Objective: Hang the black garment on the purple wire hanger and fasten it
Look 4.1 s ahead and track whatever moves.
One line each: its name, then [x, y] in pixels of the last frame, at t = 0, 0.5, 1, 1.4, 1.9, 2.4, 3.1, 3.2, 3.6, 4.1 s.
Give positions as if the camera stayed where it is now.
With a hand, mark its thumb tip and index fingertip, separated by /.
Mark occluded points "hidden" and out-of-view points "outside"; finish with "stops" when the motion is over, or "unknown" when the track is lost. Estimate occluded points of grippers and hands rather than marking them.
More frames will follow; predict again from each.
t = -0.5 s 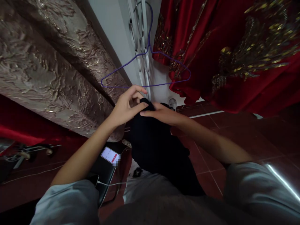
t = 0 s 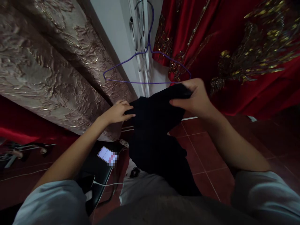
black garment: [155, 137] [152, 136] [151, 130] [157, 124] [159, 117] [157, 117] [142, 140] [142, 137] [140, 125] [152, 115]
purple wire hanger: [149, 51] [149, 51] [152, 51] [150, 49] [145, 47] [148, 50] [105, 82] [99, 97] [105, 57] [136, 46]
left hand: [136, 117]/[132, 114] [121, 114]/[114, 118] [118, 82]/[120, 82] [123, 73]/[123, 70] [123, 68]/[116, 61] [110, 74]/[111, 73] [121, 118]/[118, 109] [99, 124]/[102, 119] [88, 77]/[80, 64] [143, 111]/[144, 100]
right hand: [167, 102]/[173, 99] [158, 84]/[160, 88] [165, 90]/[171, 95] [193, 84]/[200, 70] [193, 63]/[204, 80] unknown

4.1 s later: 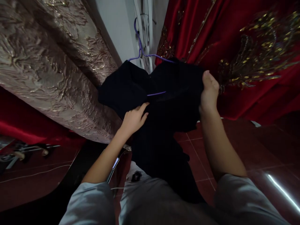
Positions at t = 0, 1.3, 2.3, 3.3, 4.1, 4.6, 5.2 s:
black garment: [155, 119] [155, 116] [157, 119] [156, 138] [154, 135] [158, 121] [161, 111]
purple wire hanger: [142, 55] [142, 59] [142, 59] [142, 59] [146, 60] [143, 57] [140, 48]
left hand: [146, 114]/[148, 104] [152, 122]/[152, 124] unknown
right hand: [207, 72]/[200, 76] [148, 87]/[148, 95] [141, 106]/[145, 111] [164, 87]/[155, 83] [168, 95]/[173, 101] [195, 75]/[195, 78] [224, 51]/[189, 70]

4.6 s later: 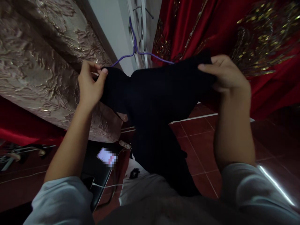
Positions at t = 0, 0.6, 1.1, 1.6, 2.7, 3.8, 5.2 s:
black garment: [154, 119] [156, 108] [153, 103] [150, 106] [149, 115] [154, 109] [151, 109]
purple wire hanger: [136, 52] [132, 42] [122, 48] [104, 52] [150, 37] [152, 55] [152, 55]
left hand: [109, 69]/[104, 68] [113, 69]/[110, 70] [108, 74]/[109, 70] [103, 74]/[101, 76] [104, 97]/[108, 93] [125, 120]/[121, 116] [150, 122]/[150, 119]
right hand: [190, 70]/[190, 74] [219, 44]/[184, 65] [193, 51]/[172, 50] [192, 64]/[169, 70] [179, 78]/[188, 52] [149, 110]/[151, 121] [152, 120]/[152, 123]

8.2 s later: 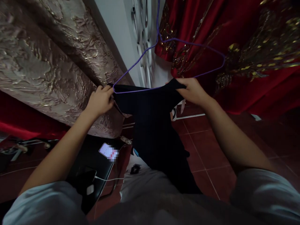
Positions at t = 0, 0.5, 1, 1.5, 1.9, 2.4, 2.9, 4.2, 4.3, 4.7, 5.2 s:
black garment: [154, 131] [155, 132] [156, 131] [156, 135] [157, 131] [164, 113] [161, 112] [153, 106] [152, 106] [154, 115] [150, 107]
purple wire hanger: [159, 41] [159, 41] [159, 41] [159, 41] [159, 40] [151, 39] [151, 41] [119, 11] [131, 9] [138, 40] [137, 41]
left hand: [113, 101]/[117, 95] [112, 96]/[111, 99] [117, 98]/[113, 104] [116, 101]/[115, 104] [137, 69]/[138, 62] [123, 55]/[122, 63] [110, 64]/[109, 67] [92, 72]/[92, 60] [119, 95]/[126, 85] [141, 108]/[141, 106] [144, 118]/[147, 111]
right hand: [175, 91]/[173, 92] [170, 86]/[177, 91] [173, 86]/[175, 91] [171, 88]/[176, 94] [171, 94]/[166, 92] unknown

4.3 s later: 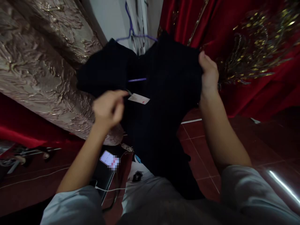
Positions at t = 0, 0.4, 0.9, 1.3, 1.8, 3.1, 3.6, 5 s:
black garment: [152, 112] [155, 120] [150, 113] [153, 113] [151, 112] [151, 112] [154, 117] [158, 144]
purple wire hanger: [132, 35] [139, 56] [137, 58] stops
left hand: [122, 103]/[129, 94] [141, 114]/[142, 112] [145, 123]/[147, 117] [152, 110]/[153, 103] [150, 120]/[151, 120] [151, 121]/[146, 118] [153, 117]/[150, 118] [149, 98]/[149, 98]
right hand: [201, 55]/[190, 63] [200, 74]/[198, 75] [150, 118]/[153, 129] [154, 117]/[154, 129] [150, 120]/[152, 124] [152, 118]/[153, 126] [142, 72]/[139, 81] [146, 109]/[142, 111]

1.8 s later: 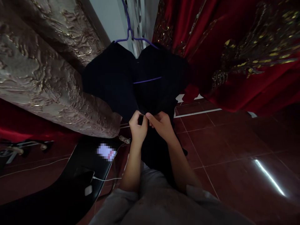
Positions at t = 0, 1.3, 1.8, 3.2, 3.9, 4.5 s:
black garment: [148, 105] [147, 105] [151, 110] [154, 140] [151, 134] [148, 129]
left hand: [147, 114]/[147, 114] [147, 115]/[142, 112] [150, 111]/[147, 111] [145, 89]/[145, 89] [119, 113]/[118, 113] [97, 67]/[97, 65]
right hand: [146, 115]/[148, 118] [148, 112]/[149, 120] [137, 57]/[133, 67] [142, 102]/[137, 104] [144, 83]/[145, 86] [152, 83]/[156, 89]

